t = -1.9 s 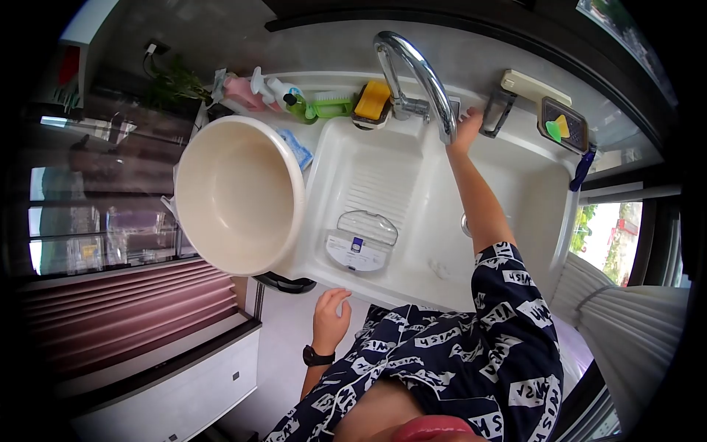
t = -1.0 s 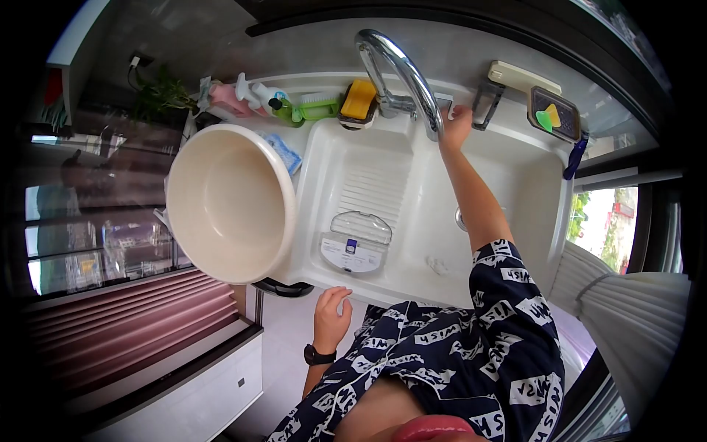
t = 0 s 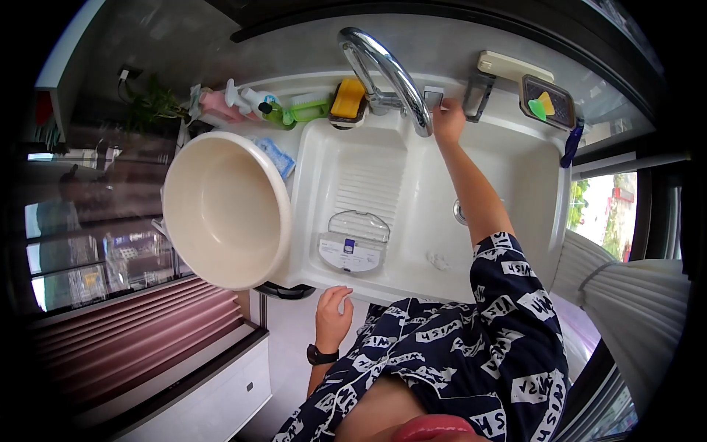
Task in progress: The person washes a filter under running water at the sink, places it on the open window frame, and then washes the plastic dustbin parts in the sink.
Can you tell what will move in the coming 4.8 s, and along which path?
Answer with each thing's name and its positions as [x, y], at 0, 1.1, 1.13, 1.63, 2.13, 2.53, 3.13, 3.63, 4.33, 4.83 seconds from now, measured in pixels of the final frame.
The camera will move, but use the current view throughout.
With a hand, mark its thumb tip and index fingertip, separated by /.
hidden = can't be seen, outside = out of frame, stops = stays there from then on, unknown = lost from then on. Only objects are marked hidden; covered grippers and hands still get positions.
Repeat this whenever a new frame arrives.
small rectangular filter: [433, 98] [433, 104] [434, 104] [437, 99] [437, 103] [457, 113] [530, 125] [530, 127] [523, 123] [522, 124]
right hand: [437, 105]/[443, 101] [441, 109]/[446, 104] [442, 109]/[447, 104] [440, 106]/[449, 105] [441, 106]/[447, 105] [466, 119]/[469, 117] [535, 130]/[538, 129] [525, 130]/[536, 128] [522, 128]/[528, 117] [519, 125]/[536, 122]

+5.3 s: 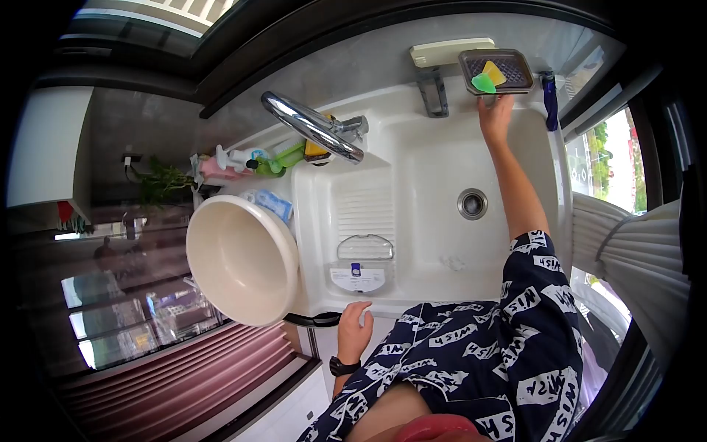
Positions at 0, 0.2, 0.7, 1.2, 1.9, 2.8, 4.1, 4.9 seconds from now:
clear plastic dustbin with hinged lid: [360, 267] [360, 267] [360, 267] [360, 267] [360, 267] [475, 234] [504, 251] [510, 262]
left hand: [368, 314]/[369, 304] [370, 314]/[370, 304] [370, 312]/[370, 302] [383, 308]/[379, 305] [345, 323]/[343, 315] [338, 305]/[338, 297] [407, 250]/[409, 246] [395, 127]/[397, 125]
right hand: [479, 100]/[498, 92] [481, 101]/[500, 92] [489, 122]/[508, 113] [480, 262]/[478, 254] [399, 277]/[393, 253] [467, 261]/[483, 240] [503, 275]/[524, 252] [509, 289]/[527, 267]

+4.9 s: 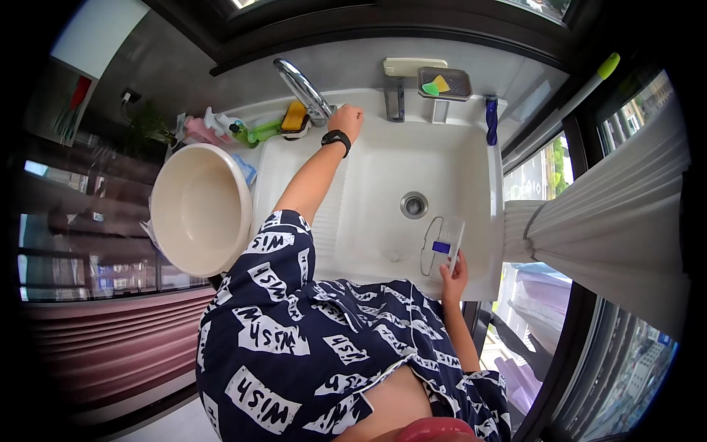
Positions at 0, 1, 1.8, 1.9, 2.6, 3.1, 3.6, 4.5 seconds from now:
clear plastic dustbin with hinged lid: [443, 248] [443, 249] [440, 218] [437, 219] [415, 220] [409, 225] [395, 228] [409, 219]
left hand: [360, 115]/[361, 115] [368, 115]/[360, 103] [381, 235]/[381, 216] [385, 232]/[388, 215] [366, 233]/[366, 223] [356, 240]/[360, 233] [352, 240]/[359, 232] [359, 227]/[363, 218]
right hand: [441, 267]/[459, 252] [437, 267]/[456, 252] [466, 242]/[444, 226] [460, 243]/[442, 225] [439, 240]/[433, 225] [414, 247]/[429, 214] [409, 249]/[411, 220] [415, 239]/[426, 213]

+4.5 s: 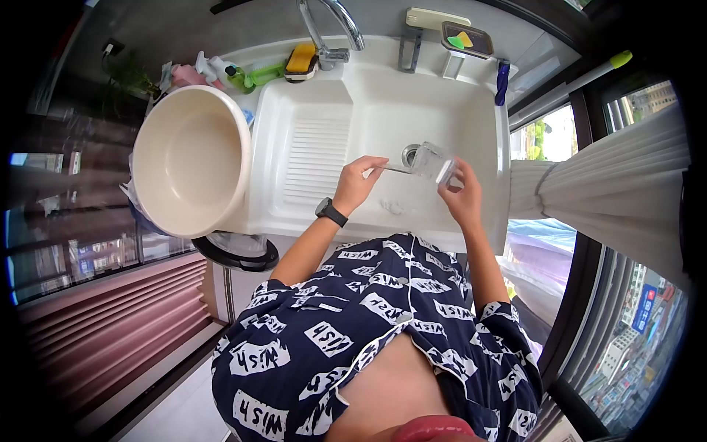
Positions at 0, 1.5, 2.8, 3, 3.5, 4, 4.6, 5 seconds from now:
clear plastic dustbin with hinged lid: [431, 165] [389, 191] [340, 179] [336, 183] [338, 181] [336, 183] [345, 184] [342, 183]
small wet scrap of tissue: [393, 206] hidden hidden hidden [424, 159] [416, 157] [432, 158] [442, 159]
left hand: [380, 170]/[385, 160] [357, 202]/[358, 175] [329, 189]/[320, 167] [322, 191]/[317, 169] [327, 189]/[320, 169] [323, 191]/[317, 170] [331, 192]/[325, 172] [330, 192]/[324, 171]
right hand: [441, 184]/[452, 159] [403, 211]/[410, 185] [443, 176]/[443, 171] [432, 175]/[432, 170] [425, 175]/[424, 169] [406, 168]/[405, 164] [441, 209]/[439, 209] [441, 171]/[438, 168]

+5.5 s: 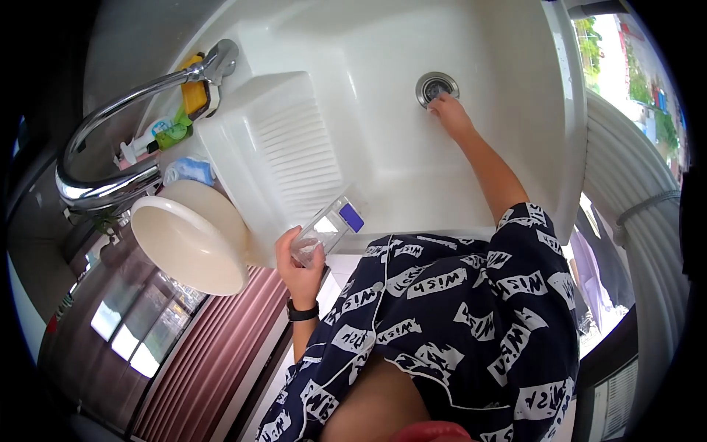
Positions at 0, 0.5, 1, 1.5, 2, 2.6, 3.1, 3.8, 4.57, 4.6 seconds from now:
clear plastic dustbin with hinged lid: [327, 229] [311, 241] [307, 250] [297, 268] [293, 264] [290, 260] [290, 262] [305, 266] [387, 226] [391, 223]
small wet scrap of tissue: [434, 102] [378, 164] [408, 141] [452, 108] [469, 117] [471, 100] [458, 87] [436, 92] stops
left hand: [318, 248]/[298, 231] [301, 262]/[280, 250] [305, 268]/[282, 256] [296, 276]/[272, 268] [294, 273]/[270, 265] [291, 269]/[268, 261] [292, 270]/[268, 263] [301, 274]/[275, 265] [391, 269]/[402, 271] [395, 269]/[406, 270]
right hand: [434, 115]/[433, 112] [385, 178]/[379, 174] [402, 86]/[399, 80] [431, 126]/[433, 116] [453, 135]/[453, 130] [454, 103]/[455, 99] [447, 93]/[452, 76] [434, 171]/[429, 155] [422, 214]/[421, 186] [421, 215]/[425, 185]

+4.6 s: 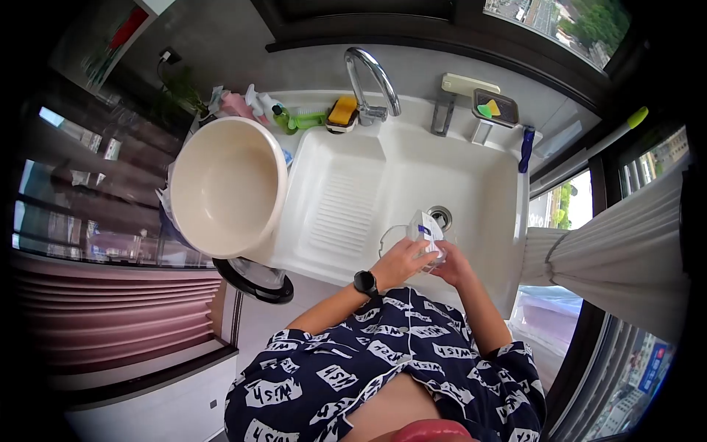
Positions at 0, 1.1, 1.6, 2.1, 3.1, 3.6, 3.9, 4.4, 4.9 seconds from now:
clear plastic dustbin with hinged lid: [422, 238] [396, 207] [324, 172] [335, 190] [318, 168] [328, 175] [336, 168] [342, 174] [343, 172]
left hand: [416, 265]/[434, 251] [317, 252]/[318, 242] [301, 258]/[302, 249] [312, 211]/[312, 206] [314, 197]/[296, 180] [331, 211]/[313, 192] [328, 201]/[313, 186] [324, 210]/[317, 198] [334, 200]/[332, 197]
right hand: [441, 238]/[435, 240] [410, 220]/[409, 183] [335, 176]/[337, 169] [350, 193]/[351, 190] [328, 177]/[354, 171] [326, 179]/[354, 166] [331, 175]/[363, 159] [342, 182]/[367, 164] [338, 188]/[366, 164]

